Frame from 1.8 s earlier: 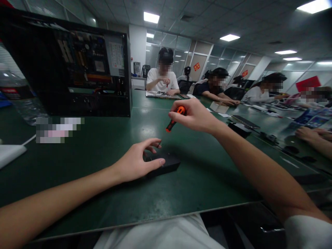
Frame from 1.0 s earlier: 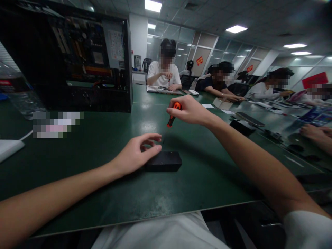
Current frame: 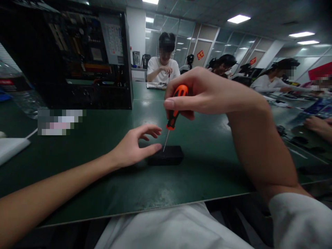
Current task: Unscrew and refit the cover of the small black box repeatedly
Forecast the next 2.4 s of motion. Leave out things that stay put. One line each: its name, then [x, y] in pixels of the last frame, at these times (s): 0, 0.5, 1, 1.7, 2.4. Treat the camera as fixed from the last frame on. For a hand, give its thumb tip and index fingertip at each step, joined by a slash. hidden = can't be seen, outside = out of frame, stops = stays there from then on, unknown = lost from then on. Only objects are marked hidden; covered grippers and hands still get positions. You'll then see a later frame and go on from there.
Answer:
orange and black screwdriver: [172, 120] [174, 130] [177, 133] [176, 135] [171, 141]
flat black box cover: [167, 151] [166, 152] [166, 152] [166, 151] [159, 152]
left hand: [161, 146]/[161, 133] [164, 162]/[166, 149] [165, 160]/[166, 145] [164, 158]/[167, 148] [164, 162]/[167, 150]
right hand: [162, 113]/[171, 115] [174, 130]/[172, 129] [180, 131]/[174, 132] [179, 136]/[173, 136] [172, 149]/[165, 144]

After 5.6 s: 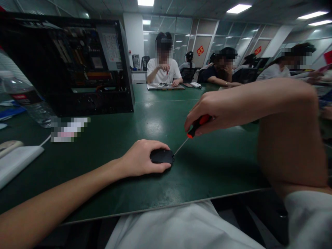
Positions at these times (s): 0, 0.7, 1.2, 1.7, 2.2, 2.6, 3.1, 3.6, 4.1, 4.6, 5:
orange and black screwdriver: [192, 132] [185, 143] [181, 143] [180, 142] [178, 139] [176, 142] [179, 132] [178, 135] [163, 135] stops
small black box with circuit board: [163, 161] [163, 160] [166, 161] [164, 157] [165, 156] [165, 157] [163, 154] [163, 154] [162, 154] [167, 154] [260, 116]
flat black box cover: [161, 156] [162, 154] [163, 154] [162, 149] [163, 148] [163, 148] [151, 127] [148, 137] [149, 131] [153, 133] [170, 147]
left hand: [169, 167]/[170, 153] [172, 164]/[172, 150] [167, 163]/[173, 144] [161, 159]/[162, 147] [163, 159]/[163, 146] [163, 159]/[164, 145] [150, 127]/[151, 136] [147, 136]/[146, 136] [149, 130]/[149, 136] [156, 133]/[157, 140] [166, 146]/[166, 148]
right hand: [195, 134]/[190, 130] [185, 145]/[182, 142] [181, 148]/[180, 144] [181, 148]/[181, 145] [180, 145]/[178, 141] [178, 146]/[172, 146] [181, 136]/[181, 134] [179, 135]/[181, 133] [167, 165]/[160, 144] [172, 162]/[164, 147] [252, 121]/[254, 117]

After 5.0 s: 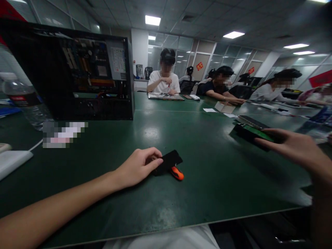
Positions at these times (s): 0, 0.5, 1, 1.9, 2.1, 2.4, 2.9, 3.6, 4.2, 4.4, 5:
orange and black screwdriver: [174, 171] [174, 171] [174, 171] [157, 180] [155, 180] [156, 180] [155, 182] [155, 182] [155, 183] stops
small black box with circuit board: [256, 136] [275, 144] [276, 149] [276, 149] [276, 149] [276, 149] [276, 149] [276, 149] [274, 150] [276, 151] [285, 158]
flat black box cover: [168, 162] [164, 159] [158, 160] [294, 146] [288, 145] [290, 144] [286, 144] [281, 143] [280, 144] [281, 145] [286, 149]
left hand: [163, 161]/[163, 162] [162, 159]/[163, 157] [163, 164]/[164, 161] [164, 170]/[167, 173] [165, 169]/[168, 173] [164, 170]/[166, 174] [164, 170]/[166, 175] [164, 171]/[167, 175] [164, 172]/[167, 177] stops
right hand: [249, 140]/[251, 135] [260, 140]/[261, 137] [164, 162]/[169, 164] [277, 146]/[280, 143] [277, 145]/[278, 143] [277, 144]/[279, 143] [276, 143]/[277, 143] [277, 144]/[272, 143] [273, 145]/[272, 142] unknown

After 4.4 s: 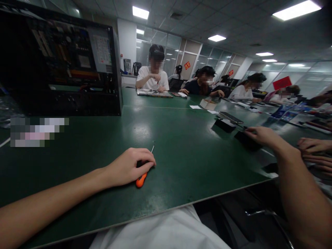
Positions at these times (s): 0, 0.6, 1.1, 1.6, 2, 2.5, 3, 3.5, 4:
orange and black screwdriver: [144, 175] [143, 177] [154, 169] [147, 138] [152, 143] [162, 131] [159, 133] [153, 133] [160, 138]
small black box with circuit board: [225, 126] [225, 126] [223, 126] [179, 134] [157, 155] [155, 156] [155, 157] [154, 159] [154, 161]
flat black box cover: [227, 122] [227, 122] [225, 122] [179, 129] [156, 149] [154, 150] [154, 150] [153, 152] [151, 154]
left hand: [153, 165]/[156, 170] [153, 166]/[156, 171] [147, 167]/[154, 167] [142, 144]/[148, 139] [147, 147]/[154, 142] [153, 157]/[154, 147] [153, 158]/[153, 147] [151, 161]/[153, 150] [154, 162]/[154, 153]

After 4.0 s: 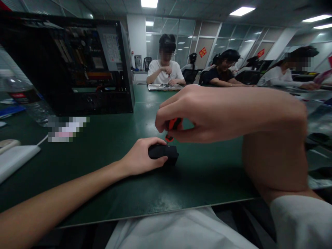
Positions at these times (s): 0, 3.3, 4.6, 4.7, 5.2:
orange and black screwdriver: [171, 134] [188, 132] [177, 148] [178, 147] [185, 145]
small black box with circuit board: [167, 157] [160, 162] [161, 161] [159, 161] [162, 161]
flat black box cover: [163, 150] [159, 157] [159, 154] [157, 154] [160, 154]
left hand: [166, 158]/[166, 148] [168, 166]/[168, 154] [164, 164]/[168, 148] [158, 164]/[162, 149] [160, 163]/[163, 152]
right hand: [171, 134]/[166, 137] [191, 132]/[186, 131] [179, 152]/[174, 148] [179, 151]/[176, 146] [183, 151]/[191, 148]

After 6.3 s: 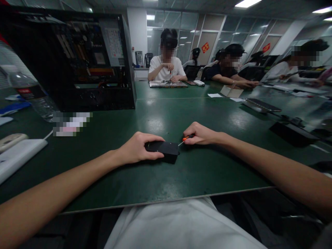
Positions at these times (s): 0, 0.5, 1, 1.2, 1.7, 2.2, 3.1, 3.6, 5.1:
orange and black screwdriver: [186, 139] [185, 138] [182, 138] [181, 139] [181, 132] [178, 131] stops
small black box with circuit board: [164, 155] [166, 154] [166, 153] [166, 152] [162, 147] [162, 147] [260, 107] [258, 110] [257, 114]
flat black box cover: [163, 147] [164, 147] [163, 144] [164, 143] [159, 132] [146, 133] [159, 137] [156, 137] [258, 106]
left hand: [163, 157]/[165, 144] [164, 156]/[165, 144] [165, 156]/[164, 140] [164, 152]/[164, 139] [159, 136]/[159, 131] [145, 132]/[144, 131] [155, 137]/[160, 134] [155, 134]/[157, 130] [158, 137]/[160, 132]
right hand: [183, 145]/[193, 142] [181, 143]/[191, 141] [181, 144]/[186, 142] [181, 142]/[181, 139] [180, 136]/[181, 136] [176, 132]/[176, 130] [259, 106]/[267, 105] [257, 115]/[262, 114] [261, 110]/[264, 110]

